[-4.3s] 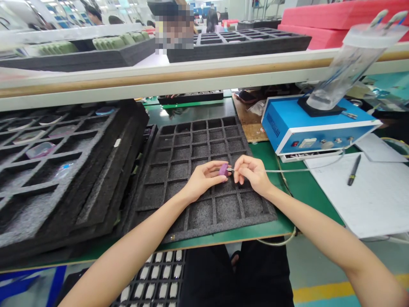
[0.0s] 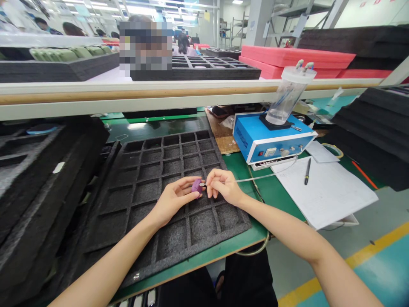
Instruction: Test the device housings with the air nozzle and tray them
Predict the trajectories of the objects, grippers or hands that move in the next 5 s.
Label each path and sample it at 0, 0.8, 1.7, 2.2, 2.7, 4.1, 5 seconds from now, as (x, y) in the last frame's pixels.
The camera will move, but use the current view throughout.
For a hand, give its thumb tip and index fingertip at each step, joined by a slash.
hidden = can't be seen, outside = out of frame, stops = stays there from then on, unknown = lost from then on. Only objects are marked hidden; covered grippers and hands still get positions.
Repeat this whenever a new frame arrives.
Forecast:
purple device housing: (197, 186) (197, 186) (197, 186) (197, 186) (197, 186) (197, 186) (197, 56)
left hand: (201, 194)/(201, 180) (201, 193)/(200, 179) (201, 193)/(201, 179) (202, 193)/(201, 179) (202, 193)/(201, 180) (202, 194)/(201, 181) (200, 38)/(211, 49)
right hand: (211, 185)/(208, 185) (211, 185)/(208, 185) (210, 185)/(208, 185) (210, 185)/(209, 185) (210, 185)/(209, 185) (211, 185)/(208, 185) (212, 177)/(209, 179)

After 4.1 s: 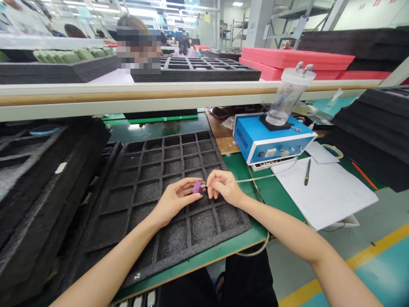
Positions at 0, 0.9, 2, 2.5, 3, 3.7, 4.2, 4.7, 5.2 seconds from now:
purple device housing: (197, 187) (199, 59) hidden hidden hidden hidden hidden hidden hidden
purple device housing: hidden hidden hidden hidden outside (167, 188) (188, 170) (179, 174) (184, 178)
air nozzle with clear tube: (239, 182) (239, 178) (230, 183) (237, 179) stops
left hand: (203, 195)/(202, 181) (202, 42)/(212, 52) unknown
right hand: (212, 186)/(208, 186) (213, 177)/(210, 180) (207, 182)/(204, 183) (210, 182)/(208, 184) stops

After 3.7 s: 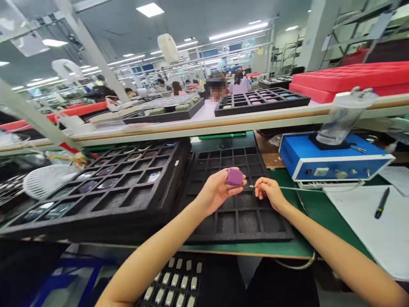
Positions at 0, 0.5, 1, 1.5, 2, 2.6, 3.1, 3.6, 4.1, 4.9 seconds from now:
purple device housing: (235, 177) (240, 172) (234, 174) (236, 178) (240, 178) (248, 181) stops
left hand: (230, 170)/(239, 169) (238, 172)/(242, 168) (234, 172)/(236, 168) (234, 173)/(241, 176) (235, 175)/(244, 173) (246, 182)/(247, 172) (246, 182)/(245, 172) (247, 183)/(249, 174) (248, 184)/(251, 176) (248, 184)/(252, 176)

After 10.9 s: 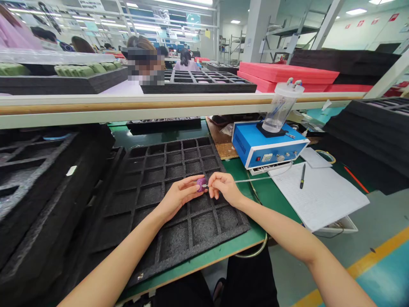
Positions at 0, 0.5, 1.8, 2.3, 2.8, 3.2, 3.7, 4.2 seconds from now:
purple device housing: (201, 184) (199, 182) (197, 58) hidden hidden hidden hidden hidden
left hand: (200, 186)/(205, 176) (197, 185)/(203, 175) (201, 58)/(196, 54) (208, 70)/(205, 68) (211, 59)/(212, 56) (150, 78)/(160, 86) outside unknown

